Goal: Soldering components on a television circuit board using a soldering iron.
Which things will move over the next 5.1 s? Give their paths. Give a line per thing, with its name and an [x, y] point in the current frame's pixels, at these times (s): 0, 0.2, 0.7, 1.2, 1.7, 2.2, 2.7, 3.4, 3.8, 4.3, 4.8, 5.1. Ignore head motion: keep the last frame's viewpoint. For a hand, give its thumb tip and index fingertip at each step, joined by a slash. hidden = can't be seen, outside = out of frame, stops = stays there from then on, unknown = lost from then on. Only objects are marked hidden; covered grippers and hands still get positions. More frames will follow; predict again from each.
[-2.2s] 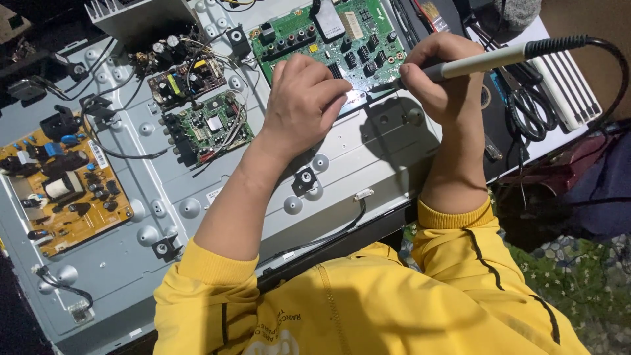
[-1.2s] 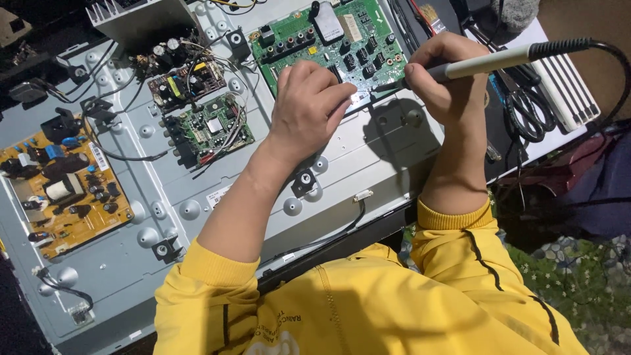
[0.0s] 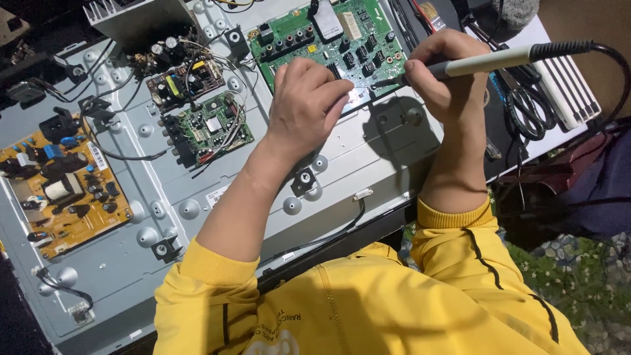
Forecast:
white-handled soldering iron: [477, 64] [475, 64] [478, 65] [482, 66] [489, 65] [483, 64] [487, 64] [485, 65] [488, 65] [490, 58] [481, 67] [460, 83]
left hand: [348, 93]/[347, 89] [348, 93]/[347, 89] [348, 93]/[348, 89] [353, 96]/[352, 91] [353, 95]/[353, 91] [356, 94]/[355, 90] [359, 95]/[358, 91] [359, 98]/[358, 93] [361, 97]/[361, 92] [350, 90]/[350, 87] stops
right hand: [408, 63]/[414, 69] [408, 63]/[413, 70] [411, 65]/[415, 70] [413, 66]/[419, 71] [419, 64]/[424, 69] [416, 64]/[420, 69] [419, 65]/[425, 72] [418, 66]/[423, 73] [419, 66]/[424, 72] [420, 57]/[425, 61] [412, 64]/[418, 70] [399, 73]/[405, 77]

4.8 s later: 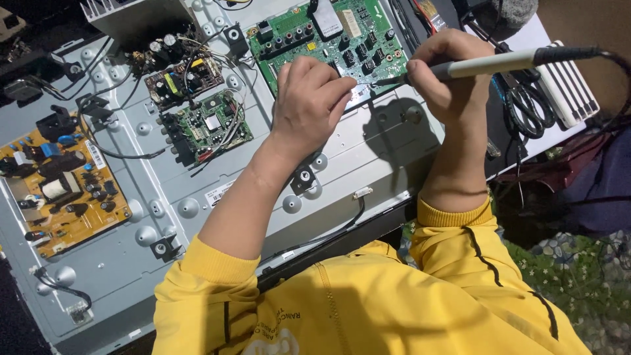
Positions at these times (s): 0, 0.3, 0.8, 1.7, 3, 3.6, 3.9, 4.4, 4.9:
white-handled soldering iron: [481, 65] [460, 81] [480, 76] [500, 31] [500, 37] [502, 37] [498, 37] [499, 38] [489, 41]
left hand: [349, 89]/[350, 86] [349, 90]/[351, 85] [351, 89]/[351, 84] [347, 85]/[351, 80] [353, 83]/[357, 77] [354, 81]/[357, 75] [351, 80]/[356, 79] [349, 81]/[353, 75] [348, 82]/[351, 77]
right hand: [412, 63]/[418, 68] [399, 71]/[405, 75] [418, 62]/[419, 69] [434, 35]/[441, 40] [434, 37]/[442, 44] [438, 38]/[445, 42] [434, 40]/[441, 44] [434, 37]/[441, 42] [426, 39]/[431, 45]

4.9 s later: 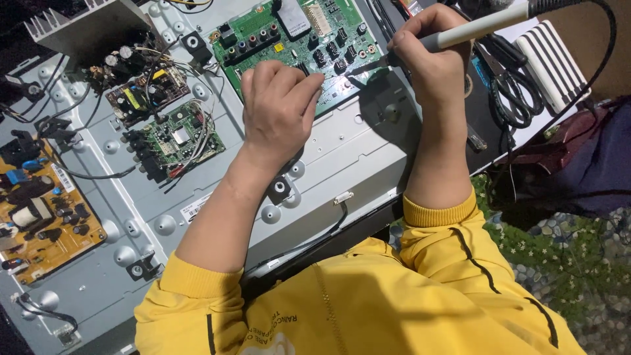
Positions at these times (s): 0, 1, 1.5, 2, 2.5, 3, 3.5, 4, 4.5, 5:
white-handled soldering iron: [463, 33] [470, 30] [469, 30] [482, 30] [474, 31] [479, 31] stops
left hand: [318, 84]/[320, 78] [309, 75]/[323, 76] [308, 75]/[324, 77] [323, 82]/[330, 84] [324, 83]/[329, 84] [328, 86]/[330, 86] [328, 87]/[331, 85] [329, 84]/[332, 85] stops
right hand: [397, 33]/[402, 39] [405, 29]/[414, 35] [403, 30]/[411, 34] [415, 34]/[423, 36] [405, 35]/[414, 42] [409, 37]/[417, 41] stops

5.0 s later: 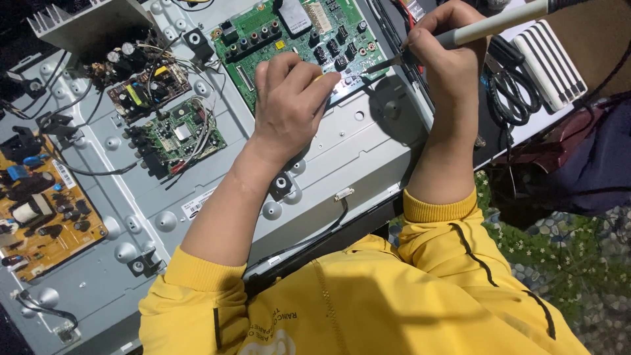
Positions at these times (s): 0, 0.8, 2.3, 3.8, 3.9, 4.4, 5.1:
white-handled soldering iron: [479, 29] [478, 29] [433, 88] [472, 53] [472, 51] [468, 39] [457, 43]
yellow solder wire spool: hidden [317, 80] [319, 93] hidden [289, 55] [284, 11] hidden
left hand: [328, 78]/[333, 79] [326, 78]/[333, 78] [315, 81]/[322, 63] [302, 69]/[313, 75] [278, 65]/[304, 68] [291, 21]/[304, 18] [301, 27]/[315, 31]
right hand: [412, 32]/[419, 36] [411, 31]/[418, 37] [368, 70]/[374, 61] [430, 31]/[406, 39] [425, 32]/[404, 37] [419, 20]/[398, 33] [401, 25]/[392, 39]

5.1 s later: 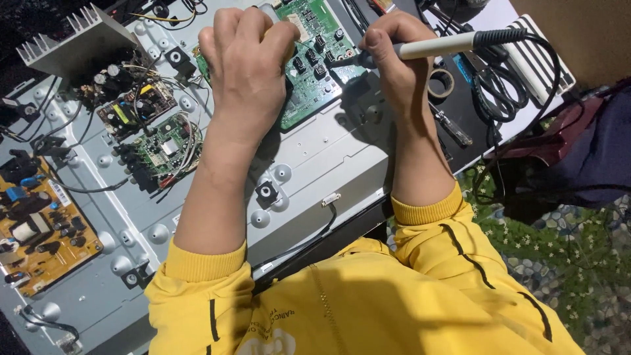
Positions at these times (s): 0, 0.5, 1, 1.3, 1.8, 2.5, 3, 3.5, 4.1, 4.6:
white-handled soldering iron: [428, 47] [428, 47] [434, 48] [431, 48] [429, 48] [432, 49] [457, 41] [452, 41] stops
left hand: [274, 41]/[287, 45] [269, 43]/[287, 47] [270, 50]/[288, 50] [268, 49]/[289, 49] [268, 50]/[288, 50] [269, 53]/[288, 52] [285, 48]/[304, 48] [296, 54]/[303, 55] [293, 56]/[301, 59] [298, 52]/[304, 56]
right hand: [371, 34]/[366, 47] [367, 32]/[364, 44] [374, 32]/[372, 46] [372, 33]/[370, 48] [370, 34]/[367, 49] [371, 34]/[371, 48] [396, 19]/[390, 36] [394, 20]/[387, 37] [386, 27]/[384, 44] [389, 25]/[386, 42]

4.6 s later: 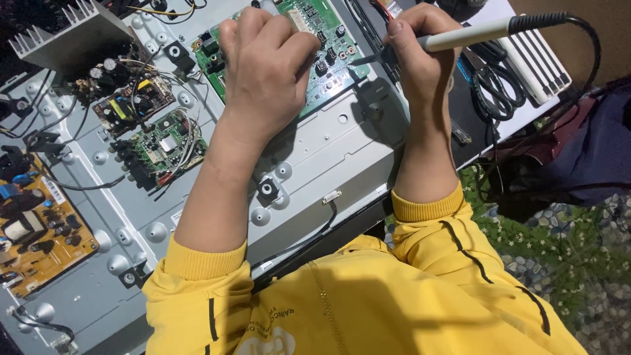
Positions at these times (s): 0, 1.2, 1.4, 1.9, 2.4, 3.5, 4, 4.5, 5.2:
right hand: [392, 22]/[389, 39] [397, 21]/[394, 40] [395, 22]/[393, 39] [394, 20]/[393, 39] [397, 20]/[393, 37] [402, 19]/[396, 38] [399, 21]/[393, 36] [403, 15]/[399, 32] [398, 15]/[399, 28]

